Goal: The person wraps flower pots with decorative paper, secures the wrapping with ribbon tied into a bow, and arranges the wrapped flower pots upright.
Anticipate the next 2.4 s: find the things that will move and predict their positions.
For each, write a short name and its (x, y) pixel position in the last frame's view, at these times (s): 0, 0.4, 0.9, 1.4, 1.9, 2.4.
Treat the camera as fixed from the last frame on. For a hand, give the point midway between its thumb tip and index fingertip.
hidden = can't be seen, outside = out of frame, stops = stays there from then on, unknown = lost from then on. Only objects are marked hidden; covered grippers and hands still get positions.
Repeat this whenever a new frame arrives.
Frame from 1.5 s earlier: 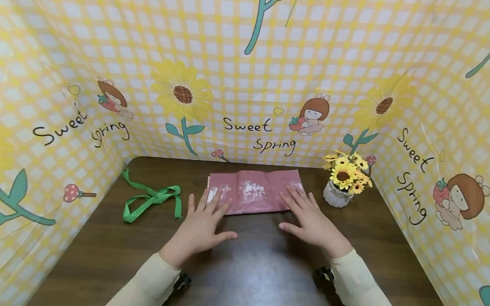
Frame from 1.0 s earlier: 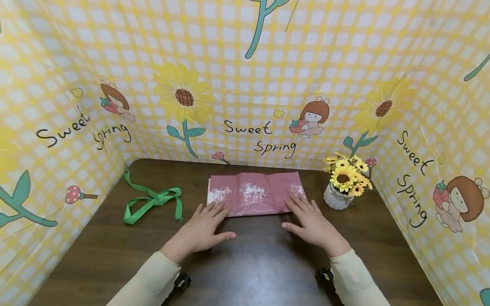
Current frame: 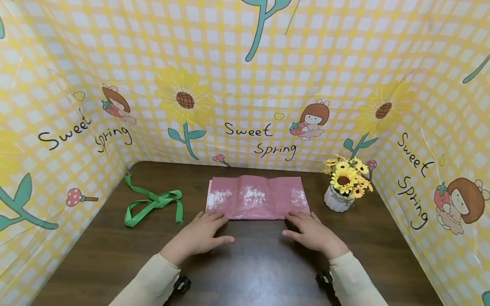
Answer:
pink wrapping paper: (257, 197) (254, 203) (253, 208) (264, 217) (272, 220) (279, 214)
left hand: (224, 226) (228, 232) (235, 237) (239, 238) (244, 230) (247, 222)
right hand: (275, 222) (270, 232) (266, 246) (258, 267) (251, 271) (250, 264)

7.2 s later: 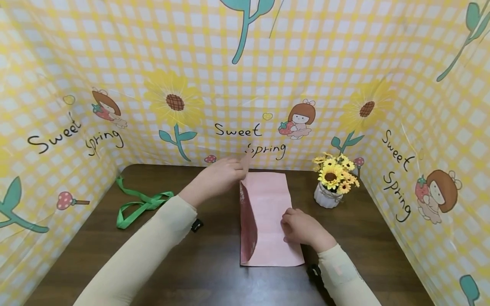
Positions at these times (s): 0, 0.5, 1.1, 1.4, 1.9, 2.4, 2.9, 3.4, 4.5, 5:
pink wrapping paper: (262, 217) (246, 212) (240, 213) (239, 214) (239, 216) (240, 215) (240, 216) (244, 215) stops
left hand: (233, 177) (207, 182) (188, 196) (184, 203) (182, 209) (188, 216) (189, 217) (196, 215) stops

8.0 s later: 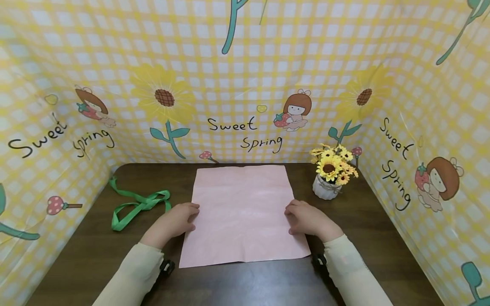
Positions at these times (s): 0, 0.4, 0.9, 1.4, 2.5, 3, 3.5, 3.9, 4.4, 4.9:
white pot of yellow sunflowers: (329, 173) (329, 173) (329, 173) (330, 173) (328, 172) (304, 163) (262, 169) (247, 177) (240, 182) (240, 182)
right hand: (278, 221) (283, 199) (345, 164) (321, 183) (316, 174) (289, 166) (250, 171) (237, 178) (231, 183) (230, 185)

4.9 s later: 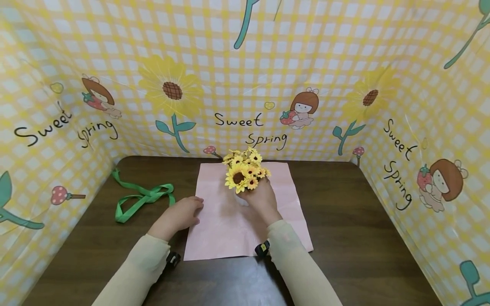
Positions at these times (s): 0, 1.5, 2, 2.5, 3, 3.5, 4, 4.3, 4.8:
white pot of yellow sunflowers: (244, 178) (252, 176) (257, 175) (260, 175) (264, 174) (271, 174) (277, 177) (287, 175) (292, 181)
right hand: (235, 181) (241, 180) (244, 180) (246, 180) (249, 180) (256, 179) (252, 199) (249, 176) (255, 185)

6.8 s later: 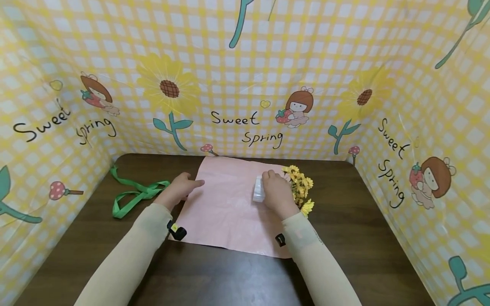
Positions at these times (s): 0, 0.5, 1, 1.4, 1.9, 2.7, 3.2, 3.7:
left hand: (190, 178) (186, 179) (183, 182) (182, 181) (185, 188) (187, 192) (184, 195) (185, 188)
right hand: (258, 186) (258, 186) (258, 186) (258, 186) (258, 187) (254, 188) (256, 187) (249, 190)

